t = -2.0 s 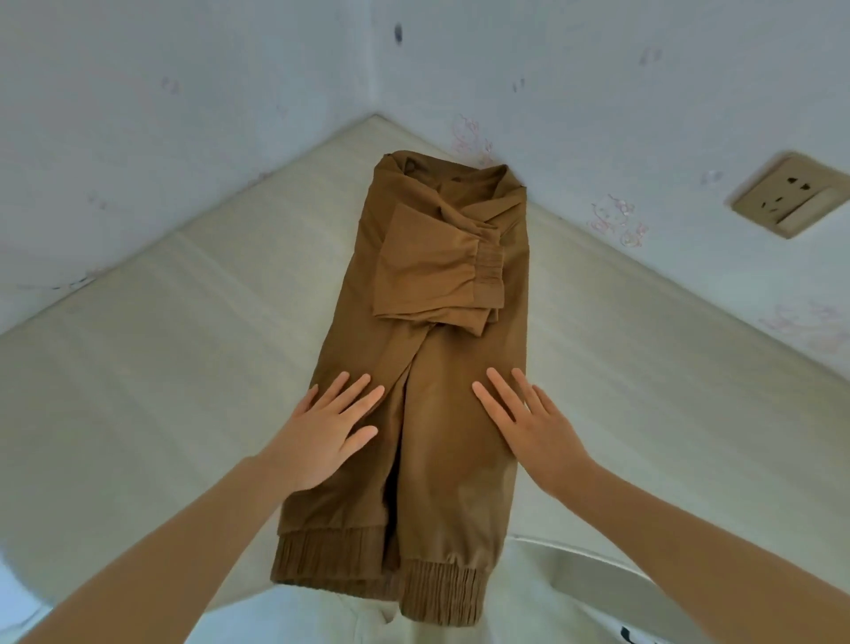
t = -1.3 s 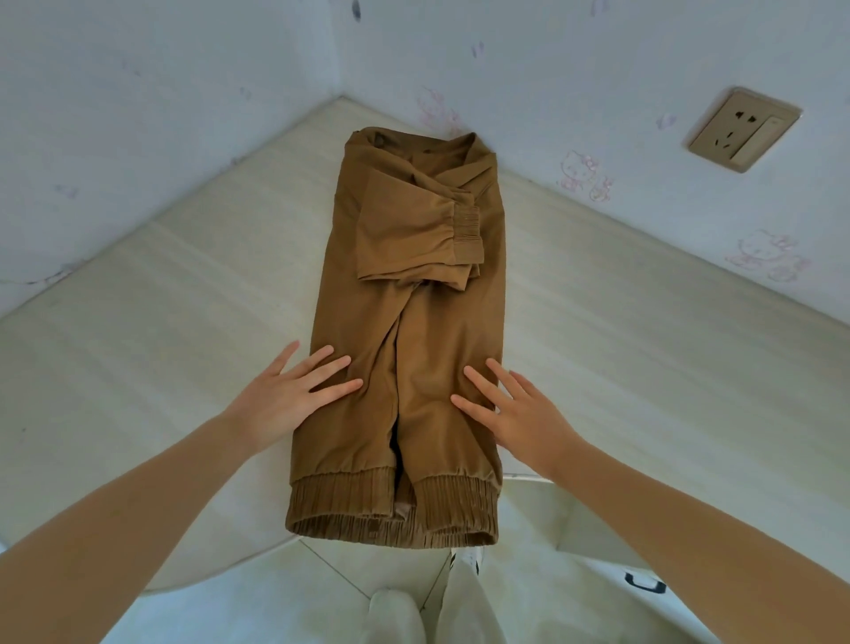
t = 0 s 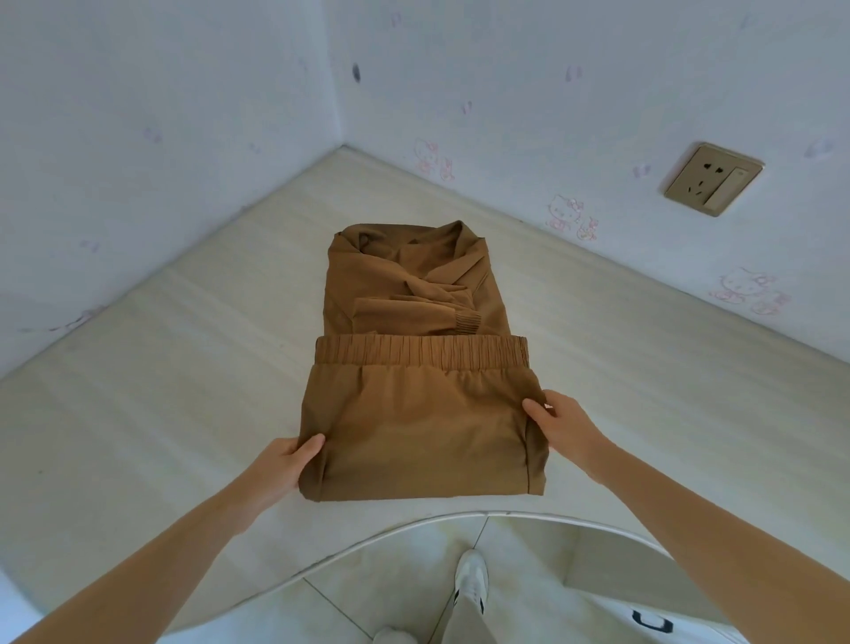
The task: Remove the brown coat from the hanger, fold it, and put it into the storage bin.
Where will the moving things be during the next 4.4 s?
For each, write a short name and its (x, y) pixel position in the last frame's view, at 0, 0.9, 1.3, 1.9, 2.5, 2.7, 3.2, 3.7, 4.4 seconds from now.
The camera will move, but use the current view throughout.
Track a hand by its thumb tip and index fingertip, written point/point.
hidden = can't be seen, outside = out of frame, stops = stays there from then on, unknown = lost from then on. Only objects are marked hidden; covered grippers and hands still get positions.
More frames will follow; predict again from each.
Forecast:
brown coat: (420, 372) (419, 364) (419, 323) (404, 266) (404, 281) (405, 282) (416, 414) (553, 588) outside
left hand: (325, 433)/(332, 447) (312, 404)/(367, 347) (320, 345)/(332, 338) (320, 255)/(324, 269) (323, 249)/(312, 282) (332, 242)/(324, 277) (326, 368)/(318, 396) (471, 501)/(459, 506) outside
right hand: (527, 396)/(525, 404) (514, 383)/(478, 348) (513, 331)/(508, 331) (488, 245)/(485, 271) (478, 252)/(483, 270) (480, 249)/(483, 277) (516, 385)/(513, 402) (702, 627)/(676, 634) outside

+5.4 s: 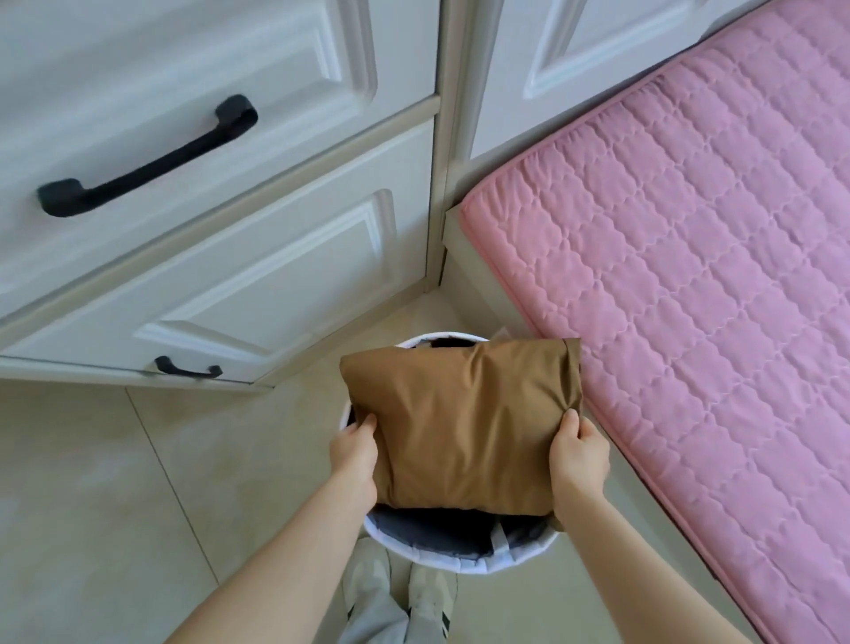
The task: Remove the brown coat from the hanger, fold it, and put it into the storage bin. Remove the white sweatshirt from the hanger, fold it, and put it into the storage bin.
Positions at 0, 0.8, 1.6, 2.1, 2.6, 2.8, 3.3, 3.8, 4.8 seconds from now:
left hand: (373, 414)/(374, 416) (374, 416)/(366, 421) (415, 436)/(410, 419) (463, 493)/(499, 496) unknown
right hand: (578, 413)/(554, 429) (532, 412)/(532, 423) (535, 418)/(522, 424) (699, 624)/(657, 570) unknown

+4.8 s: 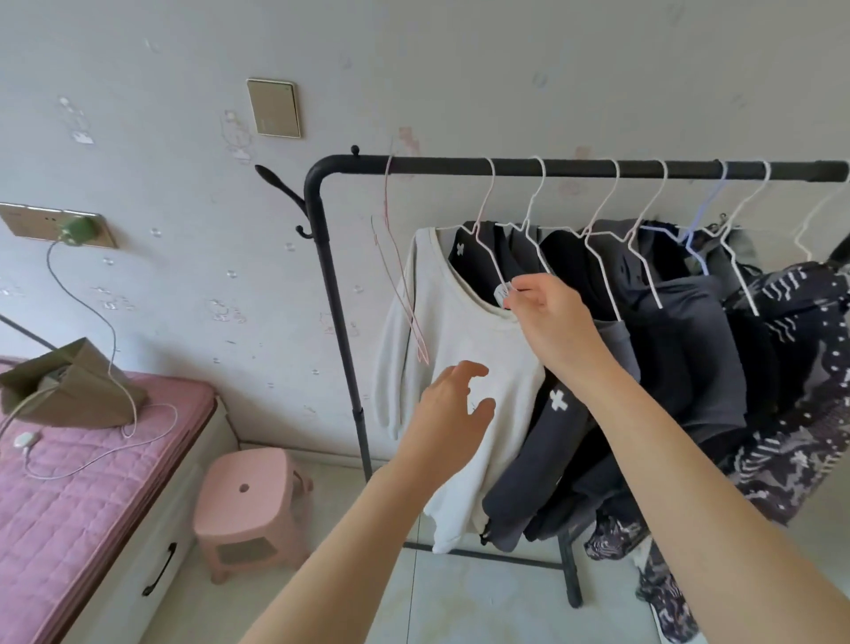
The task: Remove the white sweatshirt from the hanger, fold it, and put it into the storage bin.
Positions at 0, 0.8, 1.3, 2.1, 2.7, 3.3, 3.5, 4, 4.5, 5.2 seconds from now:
white sweatshirt: (465, 345) (434, 349) (439, 332) (556, 552) (577, 576) (482, 554) (407, 542) (340, 499) (323, 448) (295, 427)
pale pink wire hanger: (478, 239) (472, 248) (482, 221) (626, 372) (733, 464) (617, 431) (556, 391) (496, 286) (461, 271) (442, 253)
left hand: (489, 392)/(487, 362) (521, 334)/(499, 297) (518, 323)/(496, 284) (522, 338)/(491, 330) (516, 372)/(502, 401) (477, 416)/(469, 442) (444, 404)/(431, 430) (328, 338)/(310, 359) (277, 282)/(260, 305) (208, 201)/(176, 229)
right hand: (510, 290)/(509, 276) (483, 238)/(471, 242) (475, 204)/(469, 208) (634, 350)/(641, 403) (775, 476)/(840, 549) (669, 389)/(653, 440) (583, 334)/(570, 378) (494, 246)/(480, 248) (453, 237)/(443, 239) (322, 354)/(351, 320)

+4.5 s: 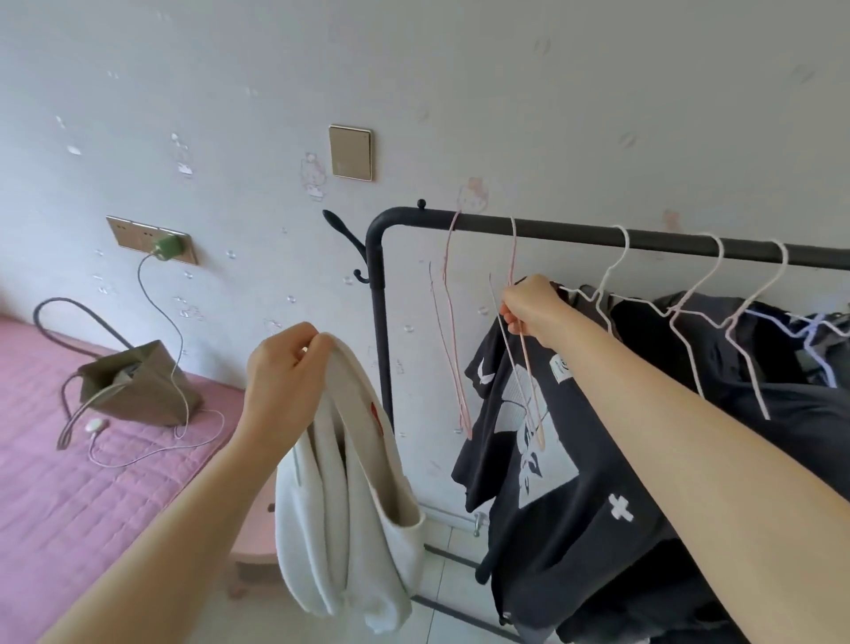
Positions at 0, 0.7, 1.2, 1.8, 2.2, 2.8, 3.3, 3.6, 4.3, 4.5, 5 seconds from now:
white sweatshirt: (348, 498) (276, 517) (175, 606) outside hidden hidden hidden hidden hidden hidden hidden
pale pink wire hanger: (518, 339) (499, 326) (499, 326) hidden hidden hidden hidden hidden hidden hidden hidden
left hand: (320, 341)/(299, 366) (259, 264)/(221, 295) outside unknown
right hand: (513, 301)/(502, 302) (354, 424)/(391, 384) (334, 482)/(346, 486) outside unknown

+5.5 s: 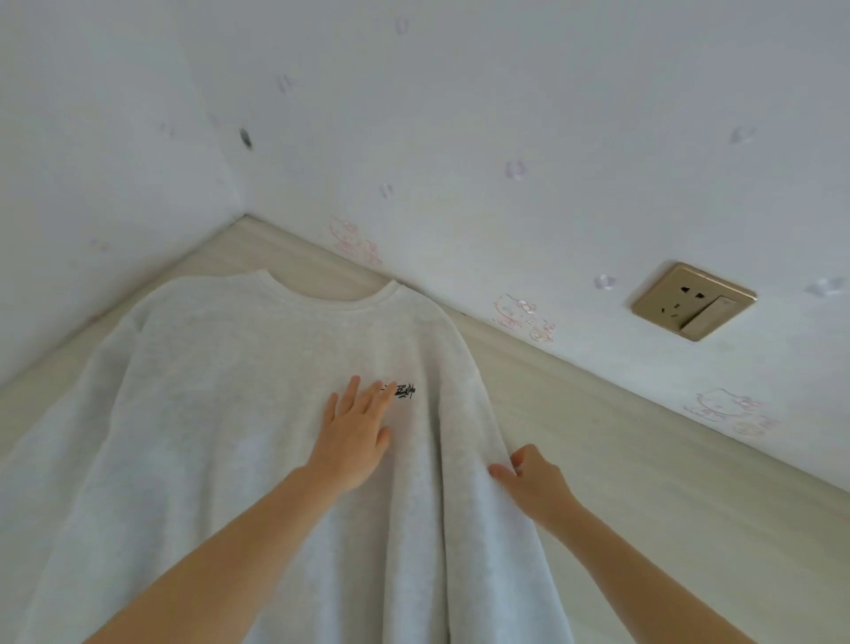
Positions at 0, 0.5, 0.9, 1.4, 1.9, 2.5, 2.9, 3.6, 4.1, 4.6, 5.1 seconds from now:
white sweatshirt: (279, 451) (311, 470) (321, 471) (379, 492) (397, 523) (373, 542) (360, 537) (253, 532) (256, 587) (246, 636) (233, 634)
left hand: (384, 421)/(391, 378) (418, 457)/(410, 412) (517, 481)/(503, 442) (539, 504)/(528, 451) (512, 546)/(511, 478) (494, 541)/(486, 553) (482, 529)/(476, 561) (335, 623)/(344, 633) outside outside outside
right hand: (493, 464)/(510, 469) (604, 392)/(612, 406) (650, 521)/(654, 520) (751, 471)/(773, 477) (735, 506)/(706, 485) (563, 383)/(572, 362) (550, 356)/(543, 364) (395, 328)/(396, 320) (353, 517)/(324, 510) (348, 576)/(355, 588) (319, 551)/(331, 560)

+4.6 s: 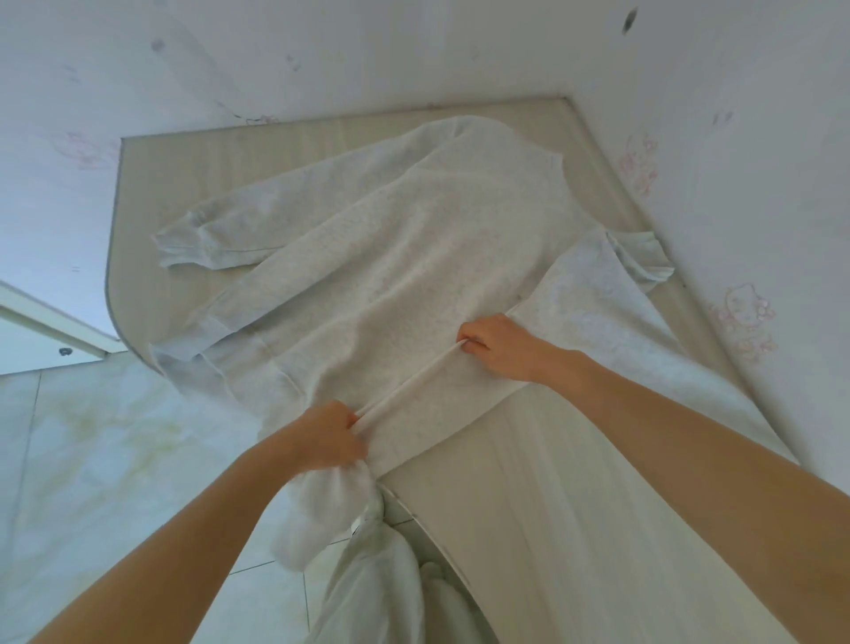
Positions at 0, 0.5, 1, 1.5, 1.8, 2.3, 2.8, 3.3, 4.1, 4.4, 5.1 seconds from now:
white sweatshirt: (405, 305) (404, 295) (400, 291) (406, 279) (424, 286) (429, 259) (428, 270) (405, 237) (385, 248) (406, 262) (419, 262)
left hand: (353, 447)/(349, 451) (314, 382)/(306, 413) (311, 418)/(305, 406) (452, 330)/(444, 334) (500, 312)/(494, 301) (467, 285)/(468, 286) (499, 309)/(515, 282) (477, 247)/(480, 223) (433, 264)/(454, 221) (486, 283)/(513, 266) (530, 293)/(539, 265)
right hand: (465, 342)/(462, 353) (462, 313)/(463, 325) (454, 316)/(449, 309) (592, 258)/(602, 251) (597, 260)/(614, 262) (594, 248)/(600, 261) (617, 297)/(636, 317) (566, 160)/(550, 168) (583, 196)/(579, 212) (605, 277)/(619, 281) (625, 327)/(630, 333)

